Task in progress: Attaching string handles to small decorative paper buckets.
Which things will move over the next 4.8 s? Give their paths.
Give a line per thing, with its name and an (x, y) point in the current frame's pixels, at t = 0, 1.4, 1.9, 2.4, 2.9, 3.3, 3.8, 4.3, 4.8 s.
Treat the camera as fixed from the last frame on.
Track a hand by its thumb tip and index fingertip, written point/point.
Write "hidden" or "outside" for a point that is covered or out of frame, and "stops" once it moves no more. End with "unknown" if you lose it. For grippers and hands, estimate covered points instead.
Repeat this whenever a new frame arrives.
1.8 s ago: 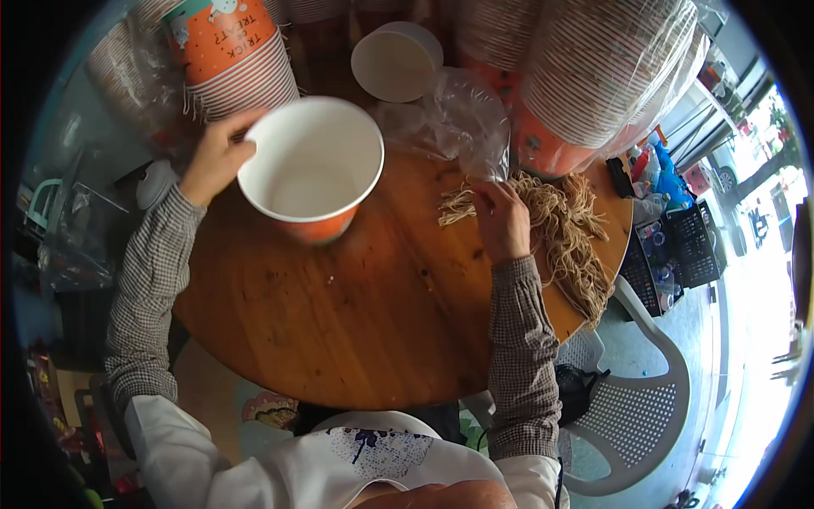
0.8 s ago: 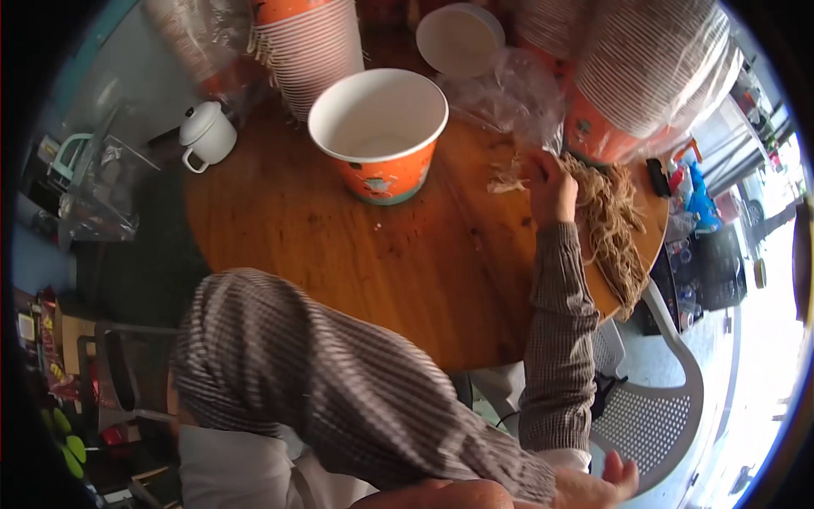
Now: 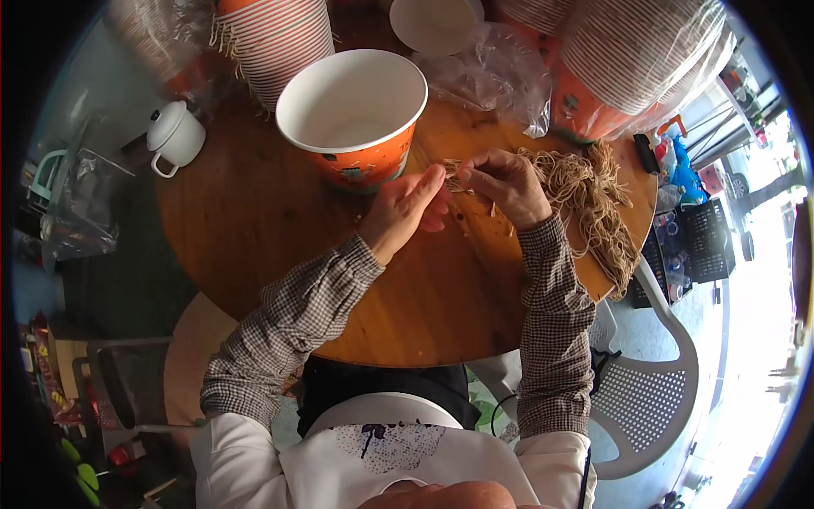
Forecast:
orange Halloween paper bucket: (354, 118) (354, 118) (354, 118) (354, 118) (354, 118) (357, 124) (378, 130) (372, 137) (370, 139)
bundle of tan strings: (585, 201) (585, 201) (585, 201) (585, 201) (585, 201) (568, 211) (573, 237) stops
left hand: (443, 167)/(449, 194) (447, 176)/(446, 188) (444, 179)/(442, 183) (444, 181)/(438, 183) (288, 154)/(299, 117) (362, 165)/(355, 140) (393, 182)/(400, 160) (398, 183)/(418, 152) (397, 182)/(405, 157)
right hand: (465, 172)/(465, 173) (453, 187)/(454, 183) (454, 182)/(457, 181) (453, 183)/(455, 181) (466, 164)/(469, 159) (395, 238)/(392, 233) (380, 254)/(376, 246) (384, 255)/(376, 245) (396, 258)/(401, 247)

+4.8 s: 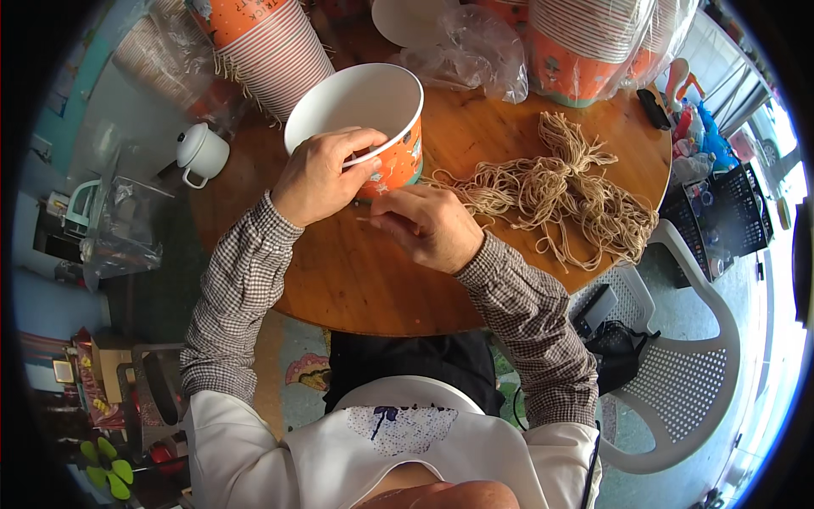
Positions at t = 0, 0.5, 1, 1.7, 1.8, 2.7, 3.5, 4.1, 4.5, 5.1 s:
orange Halloween paper bucket: (357, 129) (342, 124) (349, 120) (349, 120) (349, 120) (349, 120) (343, 122) (323, 149) stops
bundle of tan strings: (562, 193) (592, 177) (573, 171) (585, 143) (602, 107) (550, 120) (534, 124) stops
single tan string: hidden hidden hidden (458, 164) (463, 155) (614, 232) (526, 224) (491, 230) (493, 231) (500, 232)
left hand: (377, 159)/(383, 137) (351, 119)/(341, 119) (467, 249)/(482, 221) (576, 89)/(591, 89) (597, 83)/(617, 85) (580, 164)/(605, 147) (383, 140)/(379, 117) (339, 174)/(345, 142) (344, 179)/(346, 144) (357, 182)/(358, 161)
right hand: (381, 226)/(384, 215) (507, 114)/(507, 113) (431, 148)/(433, 145) (476, 181)/(484, 167) (484, 172)/(491, 160) unknown

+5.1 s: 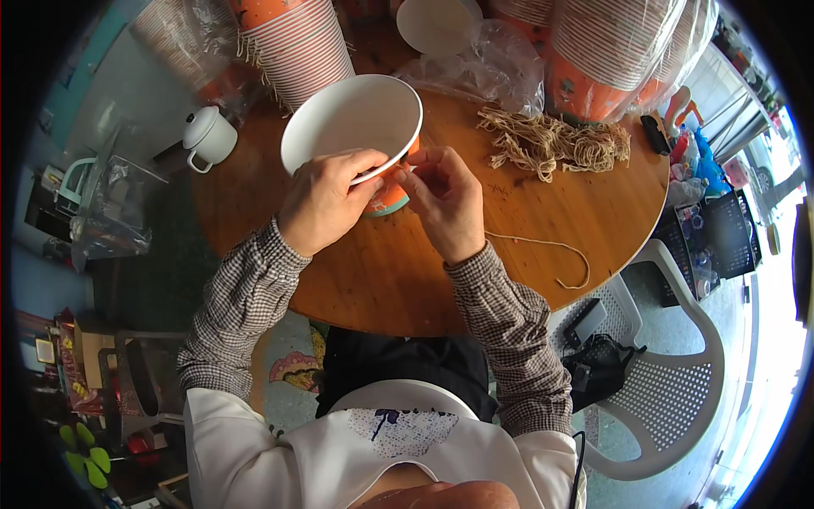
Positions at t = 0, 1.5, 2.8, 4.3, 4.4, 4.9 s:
orange Halloween paper bucket: (356, 140) (386, 138) stops
single tan string: (515, 239) (513, 253) (437, 217) (424, 217) (427, 217) (433, 213)
left hand: (381, 179)/(385, 158) (391, 171)/(397, 139) (420, 149)/(417, 151) (420, 142)/(430, 144) (417, 140)/(430, 143) (416, 139)/(421, 134)
right hand: (402, 174)/(413, 166) (416, 176)/(418, 166) (449, 169)/(459, 152) (432, 134)/(437, 130) (436, 143)/(440, 138) (430, 151)/(436, 146)

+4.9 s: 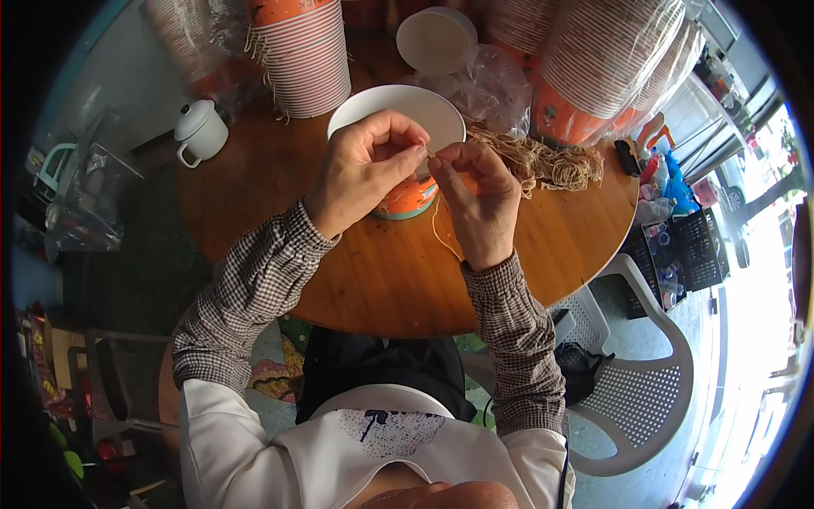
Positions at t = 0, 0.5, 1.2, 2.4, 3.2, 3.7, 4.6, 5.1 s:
single tan string: (434, 220) (428, 224) (435, 223) (442, 224) (444, 232) (492, 153) (419, 211) (364, 234)
left hand: (425, 152)/(428, 148) (418, 156)/(423, 147) (417, 162)/(418, 154) (414, 161)/(414, 158) (443, 170)/(439, 165) (426, 176)/(420, 175) (380, 293)/(420, 306) (388, 309)/(388, 306)
right hand: (435, 164)/(441, 160) (433, 169)/(440, 164) (438, 167)/(448, 155) (467, 174)/(473, 166) (459, 180)/(460, 180) (589, 135)/(593, 127) (481, 240)/(470, 244) (432, 290)/(423, 273)

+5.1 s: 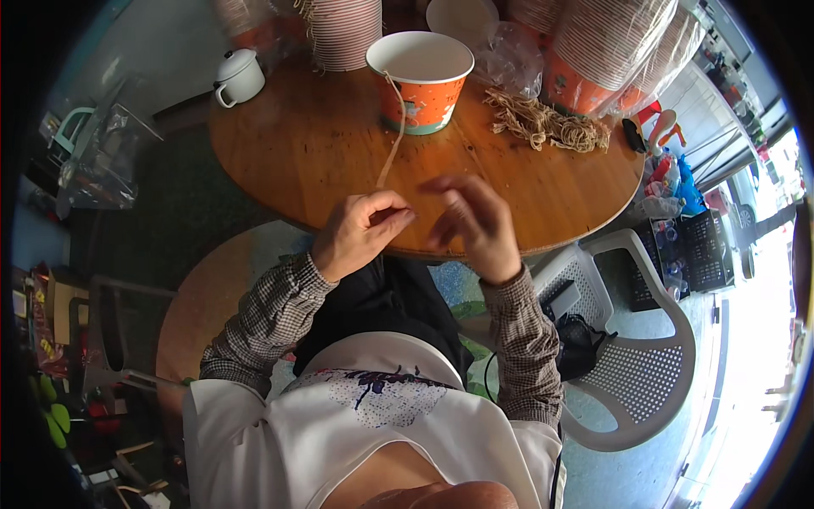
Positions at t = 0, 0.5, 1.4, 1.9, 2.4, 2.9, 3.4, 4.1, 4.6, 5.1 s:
orange Halloween paper bucket: (420, 80) (420, 80) (419, 62) (414, 68) stops
single tan string: (396, 144) (405, 117) (432, 99) (414, 106) (432, 126) (426, 122) (425, 122) (415, 121) (396, 115) (395, 134)
left hand: (410, 213)/(409, 213) (448, 174)/(442, 173) (433, 99)/(429, 77) (465, 171)/(450, 156) (489, 176)/(474, 173) (490, 179)/(477, 174) (489, 178)/(476, 174) (491, 171)/(479, 170) (486, 163)/(478, 160) (489, 150)/(481, 152)
right hand: (452, 191)/(445, 180) (467, 185)/(467, 182) (466, 77)/(462, 75) (477, 143)/(473, 129) (499, 182)/(488, 159) (498, 178)/(492, 158) (497, 177)/(489, 152) (494, 179)/(488, 161) (492, 164)/(492, 149) (491, 153)/(491, 146)

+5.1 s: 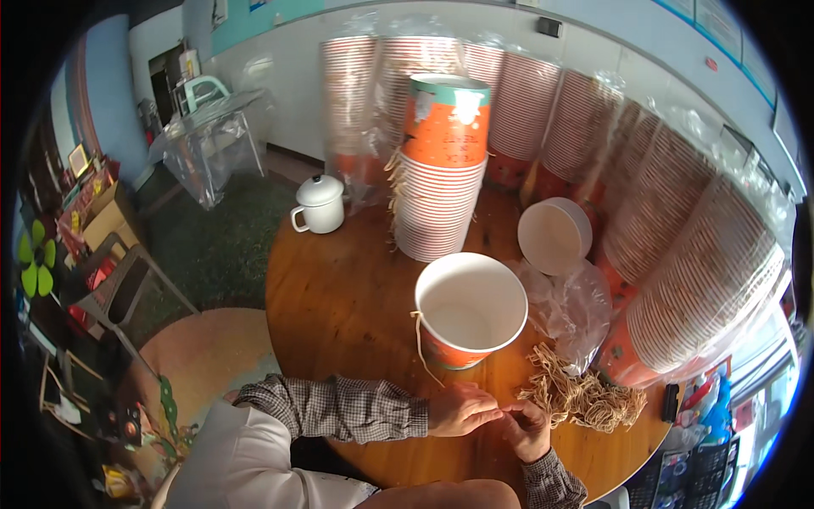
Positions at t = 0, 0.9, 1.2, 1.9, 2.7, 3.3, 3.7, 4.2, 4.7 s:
single tan string: (424, 360) (506, 376) (510, 387) (514, 395) (520, 402) (500, 390) (460, 373) (457, 374) (446, 367)
plastic-wrapped tall stack of buckets: (407, 70) (407, 70) (407, 70) (423, 98) (437, 102) (436, 92) (429, 64) stops
left hand: (501, 416)/(493, 413) (369, 206)/(369, 191) (399, 123)/(368, 96) (426, 156)/(400, 134) (426, 169)/(432, 166) (404, 205)/(407, 188) (356, 159)/(362, 165) (391, 127)/(397, 122) (387, 186)/(386, 172)
right hand: (503, 415)/(506, 409) (580, 390)/(578, 392) (577, 394)/(575, 396) (573, 395)/(571, 397) (573, 396)/(572, 397) (569, 380)/(566, 383) (534, 371)/(534, 371) (529, 389)/(532, 386) (522, 393)/(523, 391)

